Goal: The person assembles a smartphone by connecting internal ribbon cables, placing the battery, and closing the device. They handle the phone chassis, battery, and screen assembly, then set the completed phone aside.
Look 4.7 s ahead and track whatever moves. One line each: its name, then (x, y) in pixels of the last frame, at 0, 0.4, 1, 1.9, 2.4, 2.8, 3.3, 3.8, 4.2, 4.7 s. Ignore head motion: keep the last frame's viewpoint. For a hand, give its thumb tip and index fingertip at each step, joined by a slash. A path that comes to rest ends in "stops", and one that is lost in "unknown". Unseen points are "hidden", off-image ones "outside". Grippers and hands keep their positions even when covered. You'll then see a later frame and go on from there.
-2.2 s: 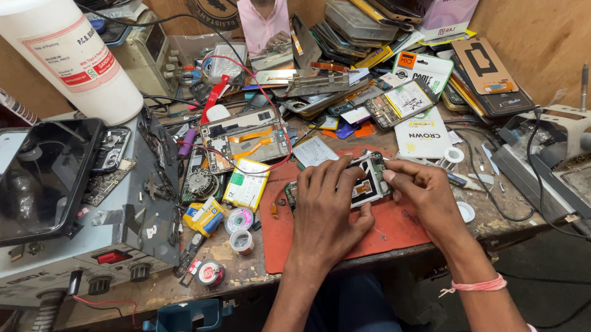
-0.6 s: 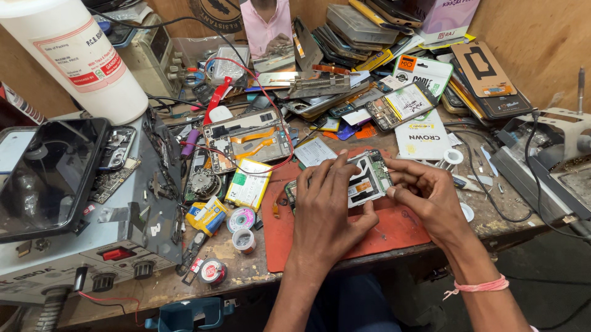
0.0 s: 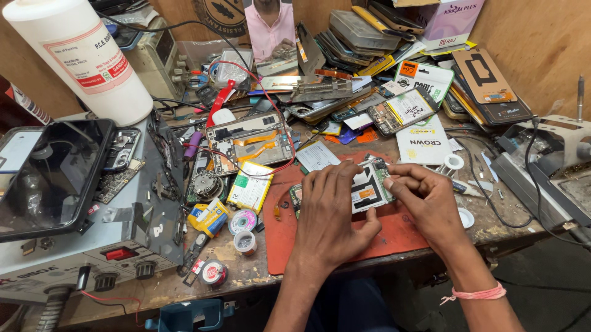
opened smartphone chassis: (356, 189) (364, 200) (368, 207) (359, 205) stops
orange ribbon cable: (282, 195) (282, 195) (282, 195) (334, 187) (364, 183) (363, 185) (360, 191) stops
left hand: (370, 211)/(355, 168) (373, 225)/(367, 180) (372, 228)/(367, 186) (308, 185)/(313, 169) (351, 192)/(356, 168) (350, 187)/(349, 181) (349, 190)/(347, 185) stops
right hand: (388, 184)/(384, 171) (390, 182)/(383, 161) (376, 187)/(378, 173) (385, 182)/(377, 170) (368, 198)/(370, 184) (384, 182)/(383, 181) (378, 187)/(381, 178) (378, 188)/(380, 179) (376, 187)/(381, 181) (388, 190)/(380, 183)

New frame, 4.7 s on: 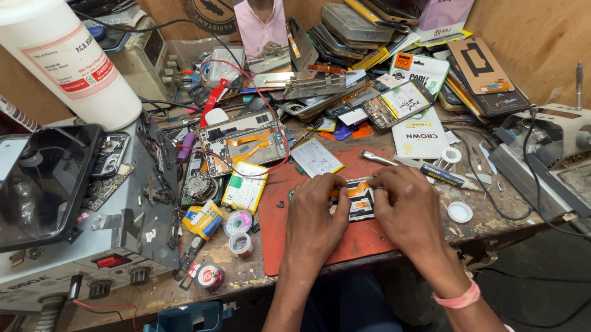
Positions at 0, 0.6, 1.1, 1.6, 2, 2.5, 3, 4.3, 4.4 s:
left hand: (343, 191)/(341, 186) (344, 192)/(342, 187) (345, 193)/(343, 187) (345, 194)/(343, 186) (344, 194)/(343, 185) (344, 194)/(343, 188) (355, 198)/(347, 190) (353, 196)/(364, 180) (351, 196)/(364, 179)

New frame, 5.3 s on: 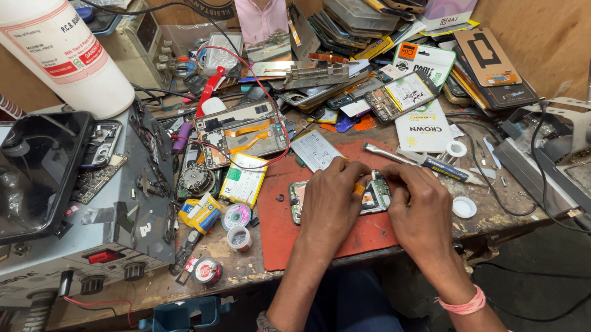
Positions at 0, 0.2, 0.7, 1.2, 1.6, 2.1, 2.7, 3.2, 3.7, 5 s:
left hand: (362, 185)/(365, 172) (362, 184)/(365, 173) (370, 182)/(366, 174) (368, 182)/(364, 169) (369, 189)/(367, 176) (366, 182)/(366, 174) (369, 183)/(368, 176) (365, 181)/(364, 174) (361, 185)/(363, 172) (379, 213)/(363, 160)
right hand: (400, 183)/(387, 170) (396, 183)/(385, 170) (397, 191)/(380, 171) (400, 195)/(381, 171) (398, 195)/(380, 170) (400, 193)/(383, 173) (401, 193)/(382, 174) (398, 194)/(379, 175) (393, 190)/(380, 171) (385, 177)/(388, 159)

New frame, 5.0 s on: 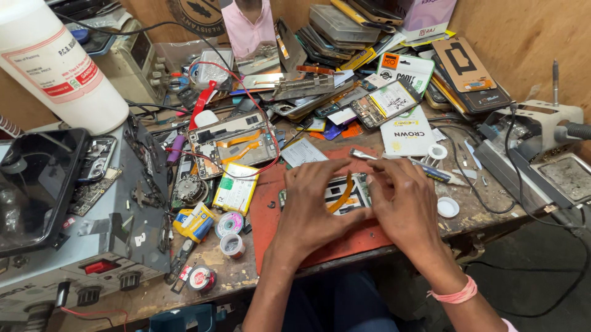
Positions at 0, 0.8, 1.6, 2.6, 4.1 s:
orange ribbon cable: (344, 196) (356, 208) (340, 185) (339, 185) (353, 178)
left hand: (365, 214)/(347, 164) (346, 184)/(344, 173) (321, 189)/(322, 187) (317, 189)/(326, 178) (337, 194)/(354, 177)
right hand: (370, 179)/(372, 162) (350, 187)/(351, 176) (359, 187)/(357, 174) (372, 185)/(366, 175) (380, 186)/(364, 174)

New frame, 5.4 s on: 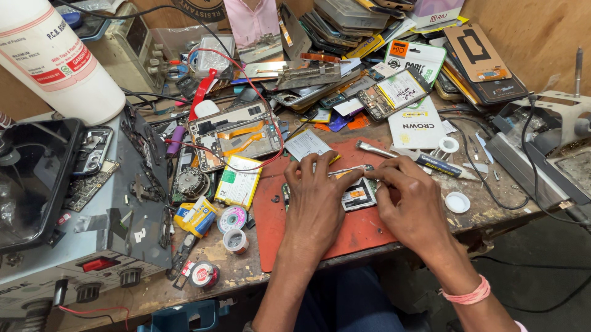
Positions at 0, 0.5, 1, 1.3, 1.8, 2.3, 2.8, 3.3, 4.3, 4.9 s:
orange ribbon cable: (355, 172) (354, 175) (353, 174) (347, 173) (347, 172) (344, 173) (348, 170) (341, 170) (365, 182) (345, 181)
left hand: (330, 192)/(361, 169) (335, 191)/(355, 170) (332, 192)/(353, 173) (340, 179)/(340, 161) (337, 179)/(336, 170) (338, 182)/(335, 170) (333, 178)/(338, 162) (337, 175)/(330, 154) (355, 188)/(356, 167) (334, 182)/(332, 178)
right hand: (384, 183)/(369, 172) (378, 179)/(370, 167) (382, 183)/(368, 172) (381, 186)/(370, 172) (385, 186)/(370, 169) (380, 185)/(369, 172) (369, 185)/(367, 149) (357, 203)/(348, 185) (378, 174)/(379, 170) (364, 185)/(356, 164)

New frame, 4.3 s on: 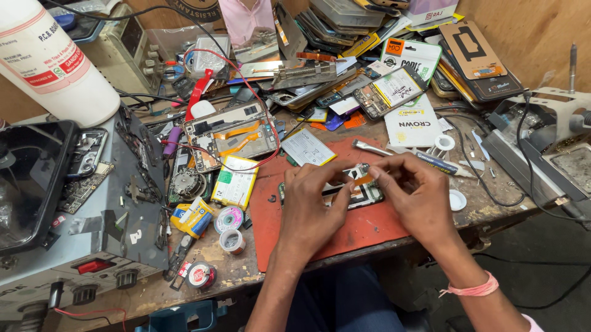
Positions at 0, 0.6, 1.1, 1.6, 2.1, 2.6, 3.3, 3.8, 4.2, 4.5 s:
opened smartphone chassis: (338, 190) (338, 190) (352, 192) (349, 193) (332, 189) (344, 185) (349, 185) (351, 184) stops
orange ribbon cable: (361, 180) (341, 179) (350, 177) (342, 175) (338, 173) (342, 168) (347, 166) (340, 170) (339, 173) (355, 167)
left hand: (351, 186)/(352, 165) (330, 180)/(328, 176) (342, 183)/(338, 176) (342, 175)/(338, 167) (334, 177)/(336, 167) (340, 184)/(356, 164) (343, 185)/(355, 173) (343, 188)/(360, 165) (344, 190)/(363, 167) (345, 188)/(357, 171)
right hand: (374, 171)/(375, 168) (360, 183)/(352, 162) (360, 182)/(374, 162) (366, 174)/(373, 138) (374, 164)/(358, 149) (367, 165)/(357, 144) (368, 169)/(360, 149) (370, 168)/(359, 145) (369, 166)/(358, 142) (370, 165)/(361, 141)

